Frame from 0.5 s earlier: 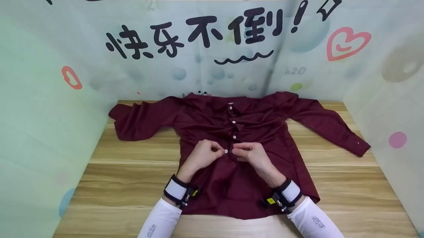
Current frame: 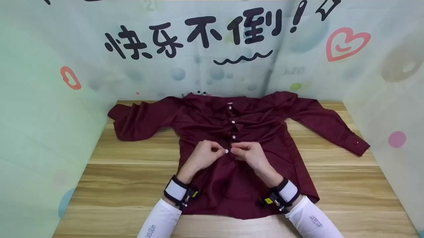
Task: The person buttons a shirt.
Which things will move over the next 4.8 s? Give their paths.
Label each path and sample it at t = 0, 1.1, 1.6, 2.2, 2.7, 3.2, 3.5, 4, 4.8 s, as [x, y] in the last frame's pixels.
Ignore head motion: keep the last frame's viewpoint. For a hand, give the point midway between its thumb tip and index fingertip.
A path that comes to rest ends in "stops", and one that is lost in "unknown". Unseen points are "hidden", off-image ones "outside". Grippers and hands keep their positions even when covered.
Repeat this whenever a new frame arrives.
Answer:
left hand: [223, 146] [223, 146] [224, 147] [224, 143] [225, 146] [224, 146] [225, 148] [206, 149] [183, 161]
right hand: [230, 143] [227, 145] [226, 146] [230, 143] [228, 147] [228, 148] [228, 149] [254, 149] [294, 162]

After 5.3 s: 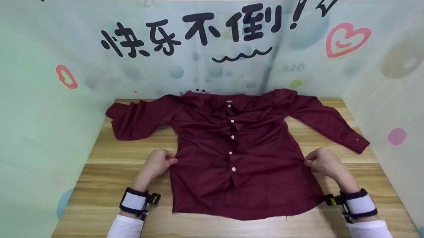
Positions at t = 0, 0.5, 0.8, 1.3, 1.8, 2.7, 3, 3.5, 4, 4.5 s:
burgundy button-up shirt: [234, 143] [234, 143] [234, 143] [234, 144] [234, 145] [227, 147] stops
left hand: [176, 156] [180, 150] [212, 170] [218, 185] [222, 190] [234, 182] [231, 181] [233, 168] [240, 167] [215, 154]
right hand: [304, 157] [302, 153] [278, 141] [255, 139] [245, 124] [219, 106] [219, 102] [224, 102] [224, 101] [241, 130]

